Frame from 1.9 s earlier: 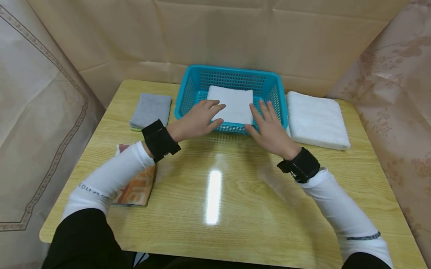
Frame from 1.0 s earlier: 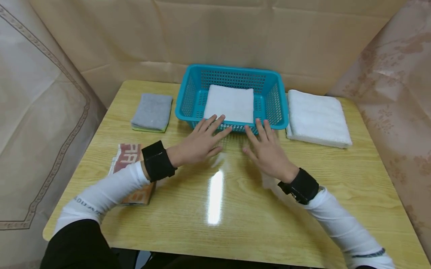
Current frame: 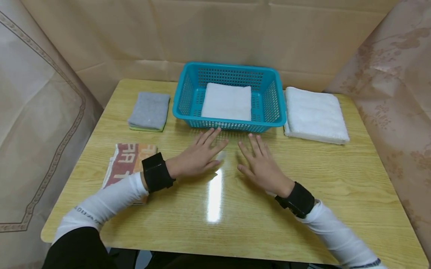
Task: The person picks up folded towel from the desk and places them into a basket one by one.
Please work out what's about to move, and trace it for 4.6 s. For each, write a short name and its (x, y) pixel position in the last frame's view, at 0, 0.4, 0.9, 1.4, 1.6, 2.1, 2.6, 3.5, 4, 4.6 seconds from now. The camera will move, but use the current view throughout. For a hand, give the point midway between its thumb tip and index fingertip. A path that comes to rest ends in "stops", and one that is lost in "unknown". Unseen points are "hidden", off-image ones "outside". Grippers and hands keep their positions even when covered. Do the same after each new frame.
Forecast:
large folded white towel: (315, 115) (315, 115) (315, 115) (315, 115) (315, 115) (315, 115) (315, 115) (314, 119) (316, 123) (317, 125)
right hand: (240, 154) (246, 154) (260, 149) (282, 138) (288, 133) (295, 124) (292, 122) (291, 128) (292, 133) (293, 135)

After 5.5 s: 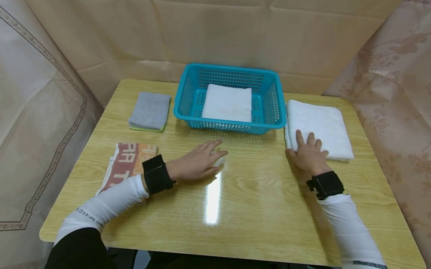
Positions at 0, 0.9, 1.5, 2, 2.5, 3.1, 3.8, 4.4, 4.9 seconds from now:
large folded white towel: (318, 130) (318, 135) (317, 136) (317, 139) (317, 140) (317, 142) (316, 146) (315, 150) (315, 152)
right hand: (293, 140) (292, 145) (292, 147) (292, 150) (292, 152) (291, 155) (289, 158) (285, 162) (288, 157)

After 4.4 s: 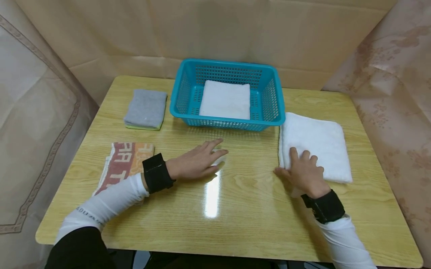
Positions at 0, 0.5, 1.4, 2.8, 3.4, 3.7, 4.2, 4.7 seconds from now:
large folded white towel: (315, 147) (314, 149) (312, 153) (304, 166) (301, 171) (298, 172) (293, 174) (288, 175)
right hand: (284, 160) (287, 155) (293, 159) (287, 171) (282, 175) (281, 176) (275, 178) (269, 179)

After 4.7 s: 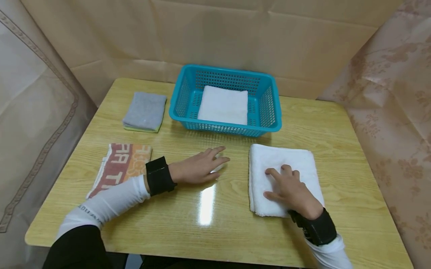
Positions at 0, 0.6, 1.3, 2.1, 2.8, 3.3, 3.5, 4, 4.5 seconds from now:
large folded white towel: (285, 180) (280, 180) (275, 179) (270, 179) (268, 178) (267, 178) (265, 178) (264, 179) (260, 178)
right hand: (266, 183) (261, 183) (262, 177) (256, 177) (254, 178) (252, 177) (251, 176) (249, 177) (245, 175)

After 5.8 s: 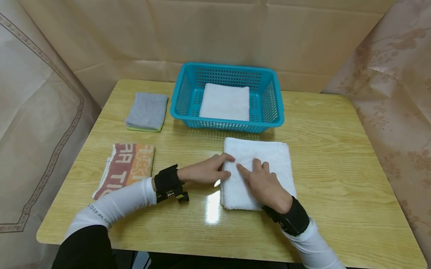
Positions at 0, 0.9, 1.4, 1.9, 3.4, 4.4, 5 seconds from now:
large folded white towel: (258, 173) (256, 173) (252, 172) (248, 172) (242, 172) (238, 172) (237, 173)
left hand: (233, 167) (231, 164) (228, 162) (224, 162) (221, 163) stops
right hand: (243, 171) (242, 171) (253, 172) (258, 170) (257, 162) (251, 161) (251, 163)

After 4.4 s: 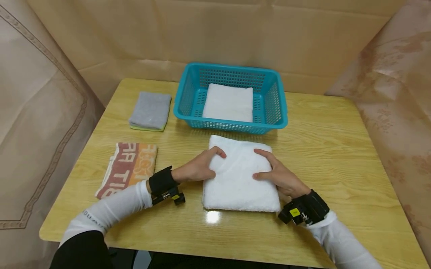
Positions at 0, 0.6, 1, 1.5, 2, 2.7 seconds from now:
large folded white towel: (240, 173) (240, 175) (239, 175) (238, 172) (238, 169) (239, 162)
left hand: (219, 166) (221, 164) (220, 163) (218, 160) (218, 157) (217, 149)
right hand: (253, 163) (253, 164) (253, 164) (254, 162) (255, 161) (258, 154)

